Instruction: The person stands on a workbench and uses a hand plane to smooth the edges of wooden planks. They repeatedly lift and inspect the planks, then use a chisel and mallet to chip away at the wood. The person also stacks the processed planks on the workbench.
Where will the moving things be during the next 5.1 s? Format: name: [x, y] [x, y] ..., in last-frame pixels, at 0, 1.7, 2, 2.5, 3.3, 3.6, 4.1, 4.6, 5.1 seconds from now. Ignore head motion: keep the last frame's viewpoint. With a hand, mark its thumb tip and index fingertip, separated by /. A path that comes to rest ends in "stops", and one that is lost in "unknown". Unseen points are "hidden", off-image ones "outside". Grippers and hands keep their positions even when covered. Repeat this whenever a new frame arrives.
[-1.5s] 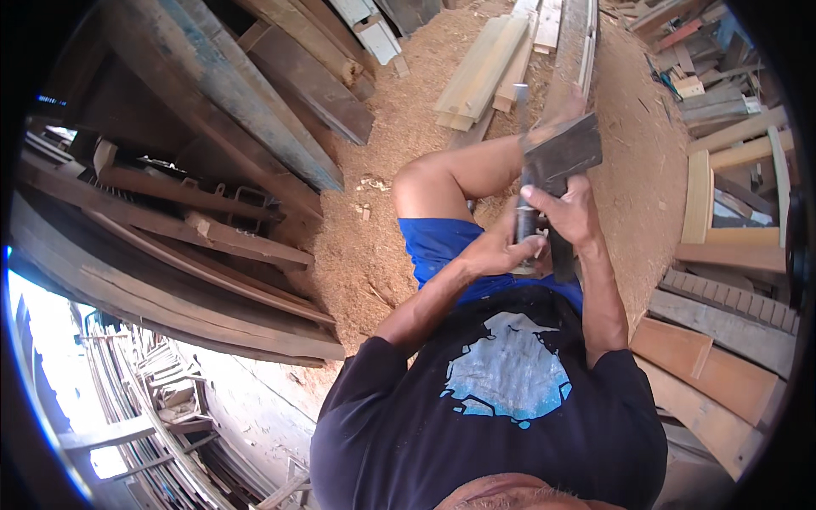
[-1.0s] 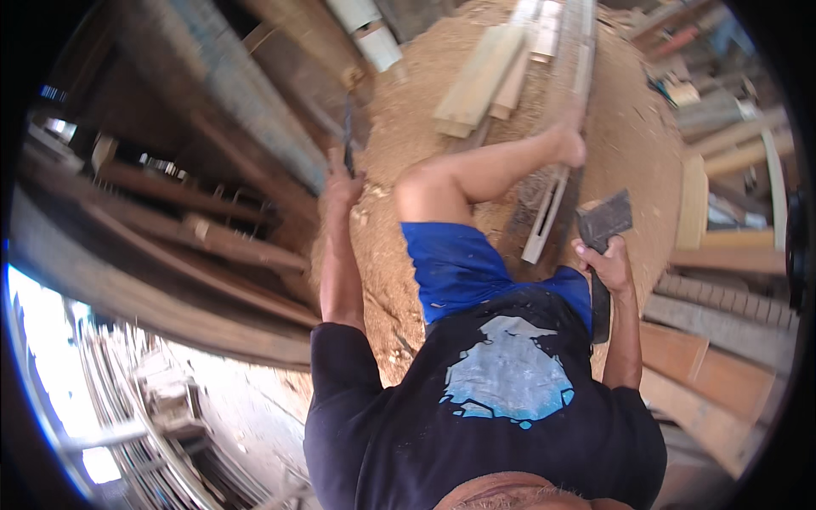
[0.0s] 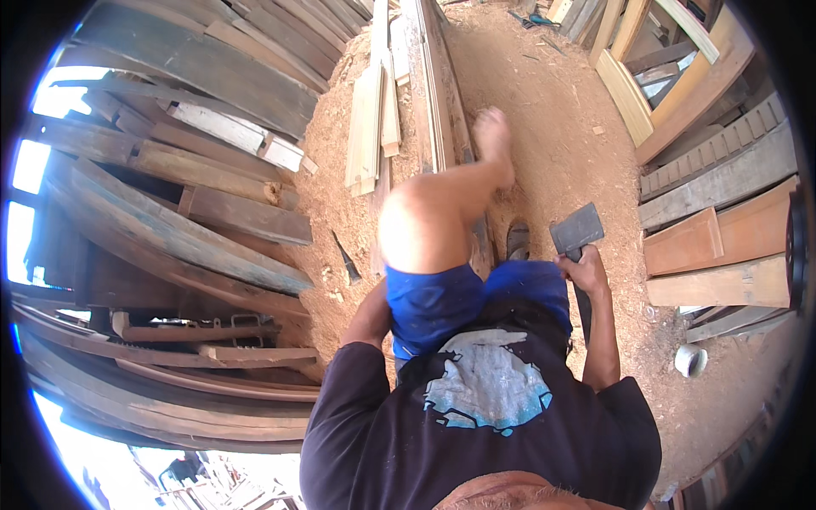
black-handled hatchet mallet: [579, 247] [545, 136] [537, 97] [544, 123] [558, 121] [558, 117] [588, 89] [531, 61] [411, 96]
long mortised wooden plank: [430, 102] [457, 95] [474, 100] [501, 104] [493, 94] [488, 78] [492, 69] [440, 74] [438, 93]
left hand: [437, 247]/[418, 240] [509, 222]/[494, 224] [524, 225]/[535, 230] [534, 233]/[539, 227] [534, 230]/[534, 231] [541, 231]/[542, 228] [556, 223]/[540, 222] [482, 259]/[462, 258] [483, 244]/[471, 247]
right hand: [558, 258]/[563, 259] [554, 168]/[562, 167] [552, 132]/[559, 140] [561, 155]/[549, 148] [566, 161]/[557, 152] [565, 163]/[559, 154] [587, 137]/[584, 136] [538, 104]/[547, 110] [445, 120]/[446, 116]

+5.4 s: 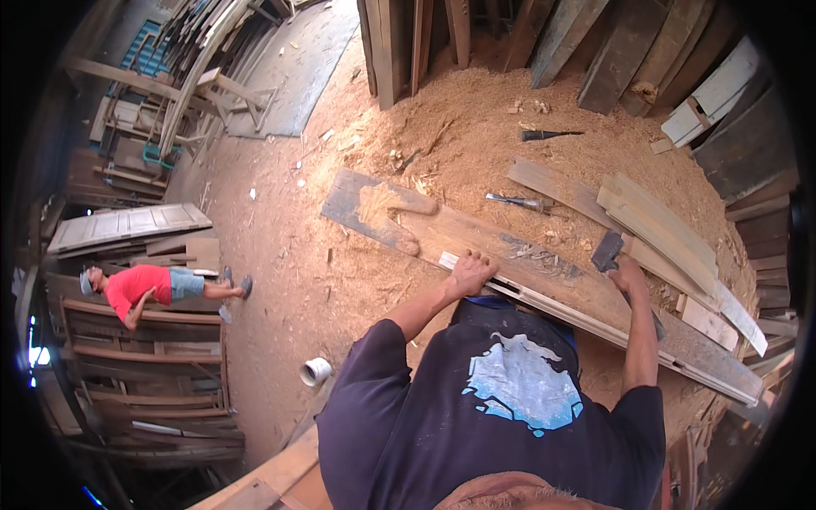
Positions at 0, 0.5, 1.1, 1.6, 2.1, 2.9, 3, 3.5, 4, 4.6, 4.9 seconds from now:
black-handled hatchet mallet: [613, 261] [619, 257] [635, 268] stops
long mortised wooden plank: [593, 324] [611, 340] [624, 370] [607, 363] [622, 337] stops
wide pale wooden panel with tenons: [660, 229] [660, 229] [661, 233] [662, 228] [666, 246] [667, 262] [663, 255] [506, 201] [490, 193] [533, 196] [549, 192]
left hand: [480, 278]/[487, 269] [466, 284]/[475, 276] [454, 286]/[467, 276] [457, 287]/[467, 274] [595, 236]/[594, 244] [544, 238]/[555, 180] [504, 237]/[510, 163] [473, 266]/[477, 248] [458, 262]/[461, 246] [459, 270]/[466, 257] [462, 268]/[470, 254]
right hand: [609, 272]/[618, 267] [618, 264]/[622, 260] [656, 246]/[649, 253] [661, 239]/[657, 244] [668, 256]/[669, 262] [743, 316]/[746, 278] [735, 323]/[741, 279] [547, 271]/[551, 241] [516, 252]/[522, 228] [526, 301]/[538, 273] [519, 301]/[530, 269]

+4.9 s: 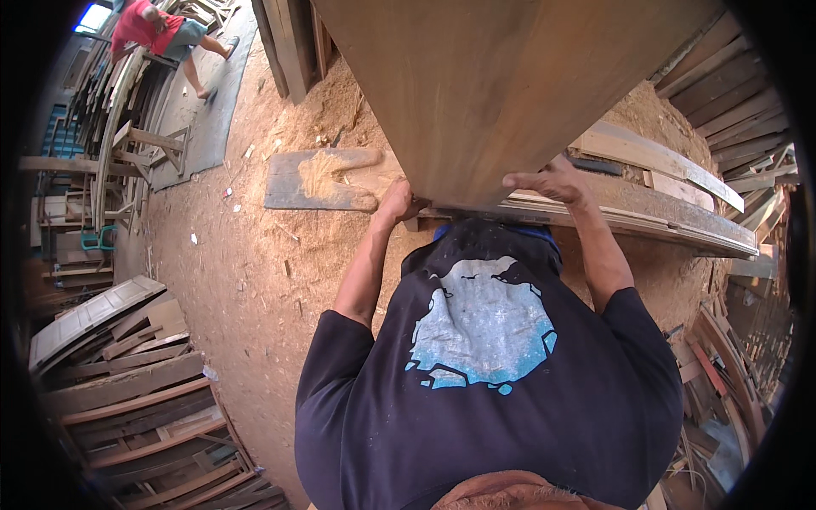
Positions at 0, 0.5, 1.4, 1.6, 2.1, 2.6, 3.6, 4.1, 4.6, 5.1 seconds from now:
wide pale wooden panel with tenons: [491, 76] [504, 33] [550, 36] [560, 34] [480, 59] [474, 79] [466, 79] [457, 74] [452, 76] [446, 36]
left hand: [426, 203]/[430, 187] [436, 186]/[432, 160] [428, 154]/[424, 129] [434, 150]/[431, 127] [414, 125]/[412, 104] [425, 187]/[428, 166] [422, 187]/[426, 176] [419, 188]/[422, 179] [424, 187]/[422, 172] [398, 124]/[404, 115]
right hand: [505, 181]/[501, 151] [492, 202]/[490, 186] [490, 205]/[492, 192] [491, 198]/[492, 184] [489, 195]/[492, 178] [586, 111]/[565, 45] [549, 102]/[534, 75] [486, 194]/[488, 179] [481, 195]/[490, 188] [481, 183]/[482, 165]

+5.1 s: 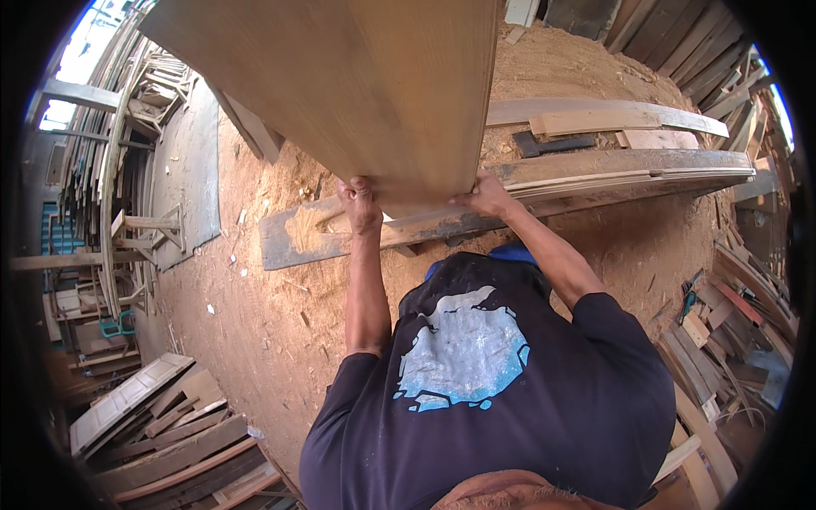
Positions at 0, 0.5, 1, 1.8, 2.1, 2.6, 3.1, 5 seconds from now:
wide pale wooden panel with tenons: [376, 76] [458, 32] [563, 81] [557, 96] stops
long mortised wooden plank: [599, 110] [599, 110] [599, 110] [599, 110] [599, 110] [520, 124] [520, 127] [548, 153]
left hand: [353, 175]/[360, 161] [380, 86]/[381, 90] [459, 99]/[430, 85] [519, 158]/[500, 146] [489, 143]/[469, 118] [458, 148]/[447, 131] [460, 152]/[453, 134] [454, 144]/[433, 105]
right hand: [452, 203]/[450, 185] [497, 128]/[486, 107] [574, 90]/[567, 85] [557, 122]/[554, 126] [588, 152]/[589, 155] [640, 171]/[648, 163] [635, 165]/[644, 161] [585, 122]/[580, 126]

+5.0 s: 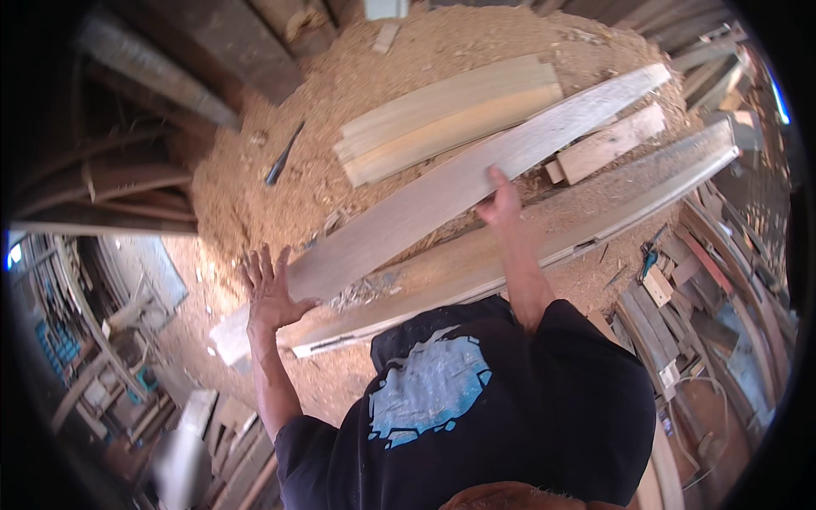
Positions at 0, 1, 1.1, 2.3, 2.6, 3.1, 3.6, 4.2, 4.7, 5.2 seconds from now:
long mortised wooden plank: [548, 252] [548, 252] [548, 252] [566, 275] [610, 267] [610, 267] [610, 267] [610, 267] [610, 267] [547, 261]
long mortised wooden plank: [453, 189] [463, 213] [464, 211] [505, 213] [506, 200] [508, 202] [488, 204] [523, 219] [528, 215] [524, 241]
left hand: [319, 307]/[287, 254] [300, 331]/[285, 318] [296, 330]/[280, 317] [377, 297]/[377, 273] [380, 292]/[377, 264] [367, 308]/[365, 285] [322, 291]/[317, 277] [335, 291]/[332, 278] [337, 287]/[334, 270] [383, 301]/[390, 276]
right hand: [492, 166]/[488, 162] [530, 184]/[504, 167] [528, 186]/[501, 168] [602, 214]/[614, 218] [590, 179]/[596, 185] [557, 153]/[548, 153] [530, 179]/[537, 169] [560, 193]/[556, 196] [565, 189]/[557, 191] [601, 229]/[612, 239]

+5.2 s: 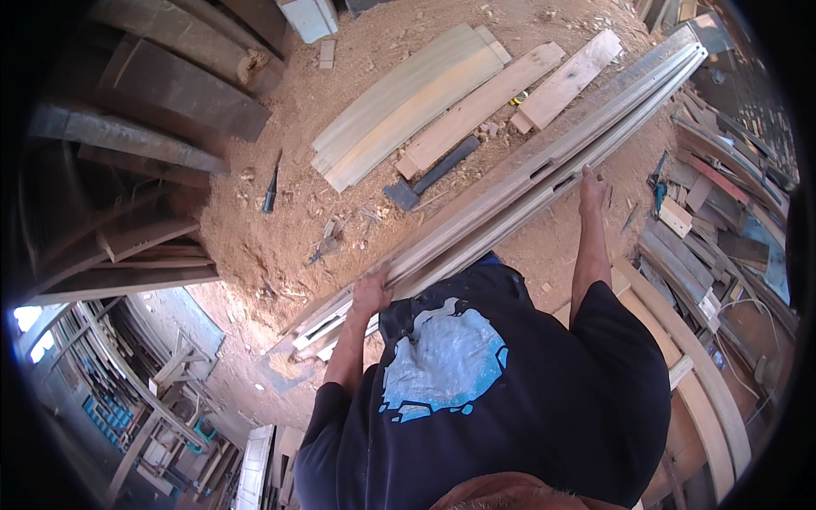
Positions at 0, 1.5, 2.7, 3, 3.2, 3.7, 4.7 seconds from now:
long mortised wooden plank: [529, 209] [486, 257] [415, 198] [399, 208] [402, 203] [430, 172] [430, 172]
long mortised wooden plank: [504, 198] [468, 236] stops
left hand: [388, 290]/[389, 265] [380, 344]/[383, 311] [328, 297]/[329, 265] [328, 292]/[329, 260] [332, 285]/[331, 253] [342, 210]/[321, 206] [317, 133]/[329, 130]
right hand: [584, 166]/[600, 174] [564, 190]/[564, 186] [512, 116]/[517, 113] [499, 121]/[501, 120] [499, 124]/[498, 123] [463, 131]/[463, 126] [434, 100]/[398, 78]

